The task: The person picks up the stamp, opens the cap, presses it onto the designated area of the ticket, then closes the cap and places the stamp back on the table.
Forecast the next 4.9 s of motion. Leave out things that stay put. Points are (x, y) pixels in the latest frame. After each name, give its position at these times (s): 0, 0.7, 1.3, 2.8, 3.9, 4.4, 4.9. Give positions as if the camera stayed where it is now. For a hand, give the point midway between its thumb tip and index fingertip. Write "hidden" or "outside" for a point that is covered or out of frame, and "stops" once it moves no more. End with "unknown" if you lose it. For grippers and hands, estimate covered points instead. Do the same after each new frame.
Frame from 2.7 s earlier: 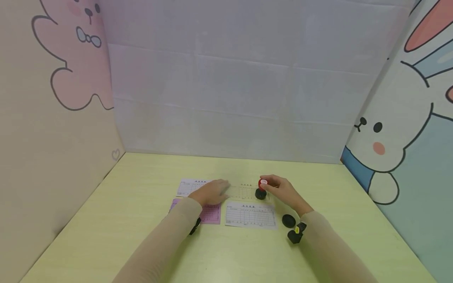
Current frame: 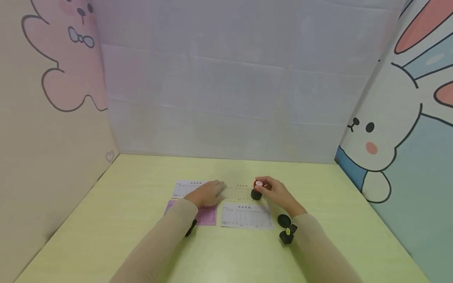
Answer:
right hand: (254, 184) (255, 183) (255, 183) (256, 182) (263, 178) stops

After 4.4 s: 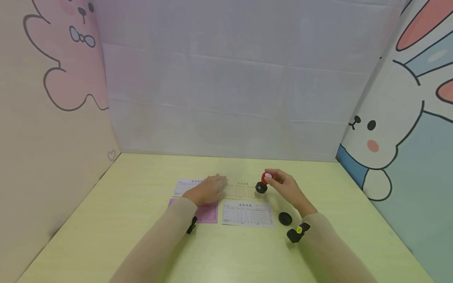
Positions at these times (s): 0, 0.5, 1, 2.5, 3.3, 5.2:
red and black stamp: (264, 183) (262, 184) (259, 185) (256, 189) (240, 193) (207, 206)
left hand: (226, 186) (218, 186) (202, 188) (170, 208) (169, 209) unknown
right hand: (264, 175) (262, 175) (260, 177) (255, 180) (239, 184) (202, 200)

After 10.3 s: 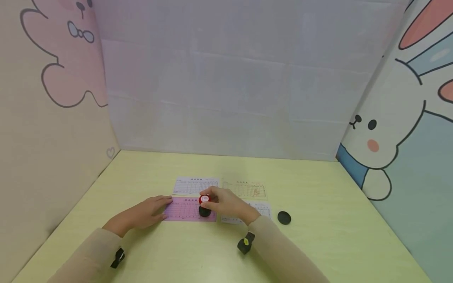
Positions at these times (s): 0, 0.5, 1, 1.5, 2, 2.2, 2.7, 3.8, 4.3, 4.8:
red and black stamp: (205, 205) (205, 205) (205, 205) (210, 201) (225, 198) (230, 199) (239, 201) (252, 204) (259, 204) (265, 206)
left hand: (169, 208) (169, 208) (169, 207) (169, 207) (169, 206) (170, 205) (177, 203) (216, 208) (224, 211) (224, 212)
right hand: (199, 201) (199, 200) (200, 199) (207, 195) (222, 192) (226, 193) (235, 196) (249, 198) (256, 199) (262, 201)

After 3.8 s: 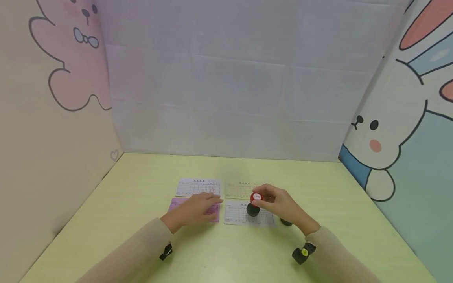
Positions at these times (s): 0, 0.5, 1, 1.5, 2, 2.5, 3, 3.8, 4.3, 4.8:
red and black stamp: (255, 204) (261, 205) (267, 207) (266, 209) stops
right hand: (252, 199) (259, 200) (265, 201) (263, 203) stops

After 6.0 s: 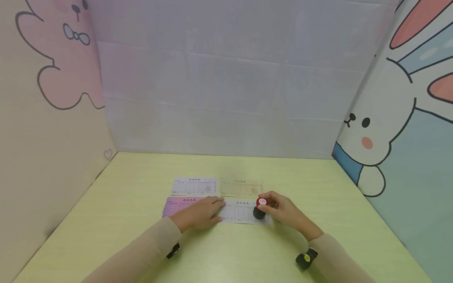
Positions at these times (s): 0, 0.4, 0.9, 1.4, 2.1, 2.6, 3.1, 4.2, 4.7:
red and black stamp: (260, 208) (261, 208) (263, 206) (268, 201) (277, 199) (287, 200) (299, 198) (306, 203) (305, 204)
right hand: (257, 203) (257, 202) (259, 201) (265, 195) (276, 193) (287, 193) (301, 191) (308, 194) (308, 195)

